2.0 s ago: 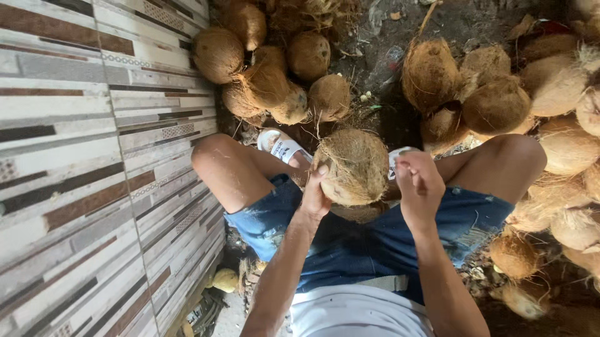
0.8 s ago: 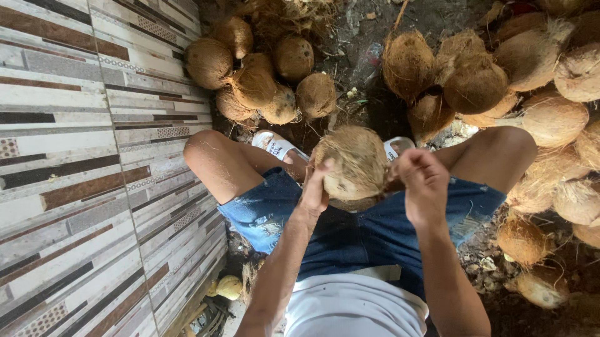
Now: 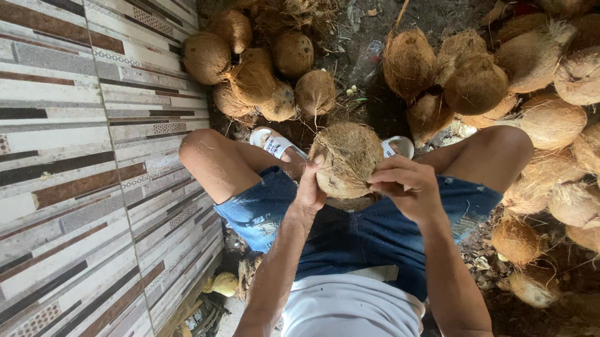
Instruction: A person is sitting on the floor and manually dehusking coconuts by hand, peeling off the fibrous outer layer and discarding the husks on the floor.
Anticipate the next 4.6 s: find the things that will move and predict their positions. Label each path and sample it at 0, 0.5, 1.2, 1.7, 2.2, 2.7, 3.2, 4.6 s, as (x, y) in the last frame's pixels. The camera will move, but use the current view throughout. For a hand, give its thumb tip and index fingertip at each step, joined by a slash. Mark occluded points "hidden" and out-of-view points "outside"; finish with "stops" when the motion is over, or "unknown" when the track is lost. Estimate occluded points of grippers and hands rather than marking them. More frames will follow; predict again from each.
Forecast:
hairy brown coconut: (346, 160) (346, 160) (353, 160) (353, 157) (353, 157) (352, 154) (345, 147) (348, 168)
left hand: (322, 155)/(333, 146) (319, 157)/(334, 152) (322, 150)/(342, 149) (322, 150)/(341, 149) (322, 145)/(344, 143) (318, 148)/(344, 142) (304, 148)/(330, 140) (286, 148)/(339, 144)
right hand: (366, 187)/(367, 187) (370, 180)/(368, 185) (369, 174)/(370, 176) (382, 167)/(378, 167) (380, 165)/(378, 169) (426, 155)/(405, 169) (370, 182)/(368, 169) (369, 189)/(377, 186)

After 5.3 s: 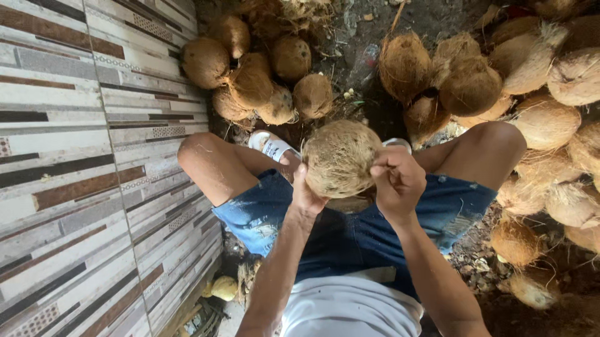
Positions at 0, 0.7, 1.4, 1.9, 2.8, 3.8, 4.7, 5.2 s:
left hand: (300, 163)/(329, 154) (295, 167)/(308, 152) (308, 168)/(332, 155) (311, 167)/(314, 154) (312, 172)/(319, 161) (313, 170)/(325, 156) (313, 172)/(309, 153) (309, 172)/(314, 154)
right hand: (376, 167)/(374, 171) (367, 161)/(362, 159) (391, 165)/(377, 173) (362, 173)/(369, 161) (377, 169)/(388, 194) (372, 173)/(389, 194) (370, 174)/(394, 190) (373, 167)/(383, 193)

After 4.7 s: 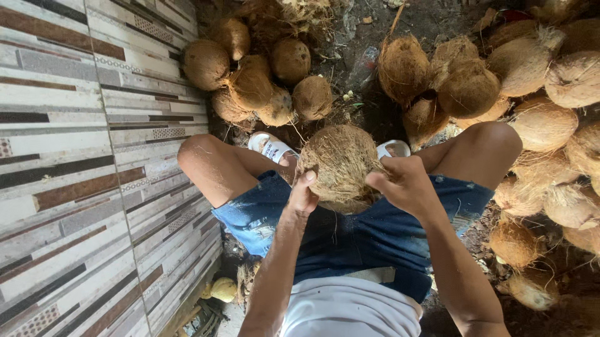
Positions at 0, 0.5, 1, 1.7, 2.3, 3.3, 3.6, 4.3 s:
hairy brown coconut: (339, 166) (338, 165) (341, 172) (333, 164) (340, 164) (358, 175) (352, 166) (340, 173)
left hand: (313, 172)/(309, 154) (308, 172)/(314, 155) (310, 177)/(324, 157) (302, 170)/(316, 156) (303, 163)/(325, 153) (321, 167)/(345, 179) (297, 156)/(342, 161) (306, 156)/(332, 157)
right hand: (369, 174)/(393, 191) (373, 167)/(383, 194) (436, 136)/(427, 148) (361, 185)/(355, 173) (387, 165)/(380, 174) (393, 156)/(390, 163) (393, 151)/(390, 164) (351, 178)/(352, 173)

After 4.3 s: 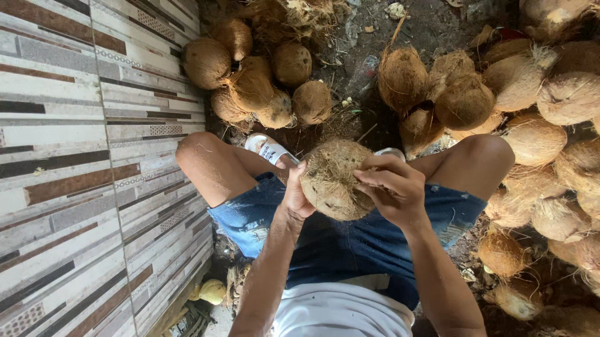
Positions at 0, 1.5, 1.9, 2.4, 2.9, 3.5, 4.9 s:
hairy brown coconut: (339, 180) (341, 174) (337, 176) (323, 179) (319, 171) (314, 182) (321, 171)
tuft of coconut husk fibre: hidden (387, 168) (401, 161) (441, 148) (373, 108) (329, 4) hidden
left hand: (306, 161)/(330, 163) (303, 166)/(329, 161) (302, 170)/(322, 163) (288, 176)/(310, 166) (290, 169)/(306, 163) (289, 185)/(301, 177) (283, 168)/(304, 160)
right hand: (352, 185)/(355, 180) (413, 157)/(398, 163) (419, 144)/(407, 152) (477, 139)/(446, 130) (371, 123)/(375, 101) (329, 16)/(324, 14) (353, 124)/(351, 125)

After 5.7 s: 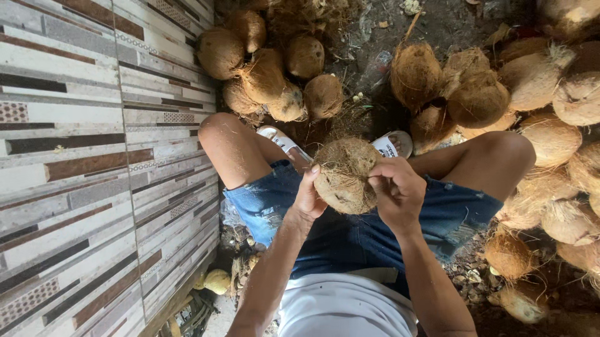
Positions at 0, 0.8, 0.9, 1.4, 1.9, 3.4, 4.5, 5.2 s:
right hand: (371, 176)/(369, 179) (358, 191)/(376, 184) (362, 181)/(375, 187) (380, 165)/(385, 192) (367, 170)/(376, 184) (384, 171)/(393, 196) (379, 166)/(400, 189) (402, 148)/(393, 157)

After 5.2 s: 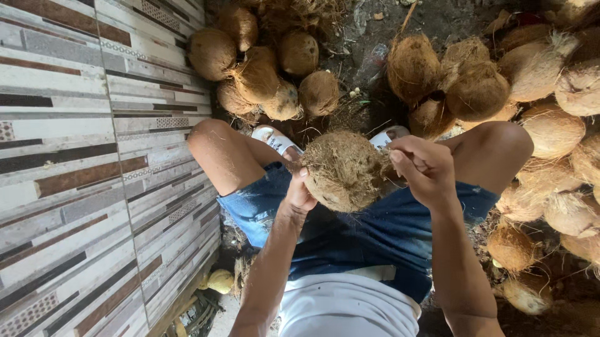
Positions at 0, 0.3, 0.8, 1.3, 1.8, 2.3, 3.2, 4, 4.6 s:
hairy brown coconut: (343, 171) (344, 172) (344, 171) (348, 173) (352, 169) (352, 177) (351, 177) (329, 150) (318, 139)
tuft of coconut husk fibre: (390, 164) (441, 145) (424, 146) (409, 147) (396, 148) (396, 166) (388, 163) (393, 104) (366, 17)
left hand: (309, 170)/(327, 159) (307, 175)/(326, 158) (313, 165)/(330, 160) (319, 169)/(334, 165) (319, 168)/(337, 158) (317, 165)/(338, 164) (319, 162)/(342, 163) (295, 140)/(317, 140) (282, 124)/(306, 128)
right hand: (395, 153)/(385, 161) (464, 142)/(465, 136) (363, 183)/(361, 168) (381, 157)/(376, 172) (416, 136)/(404, 148) (403, 163)/(396, 162) (402, 161)/(389, 167) (394, 111)/(395, 100) (358, 19)/(368, 15)

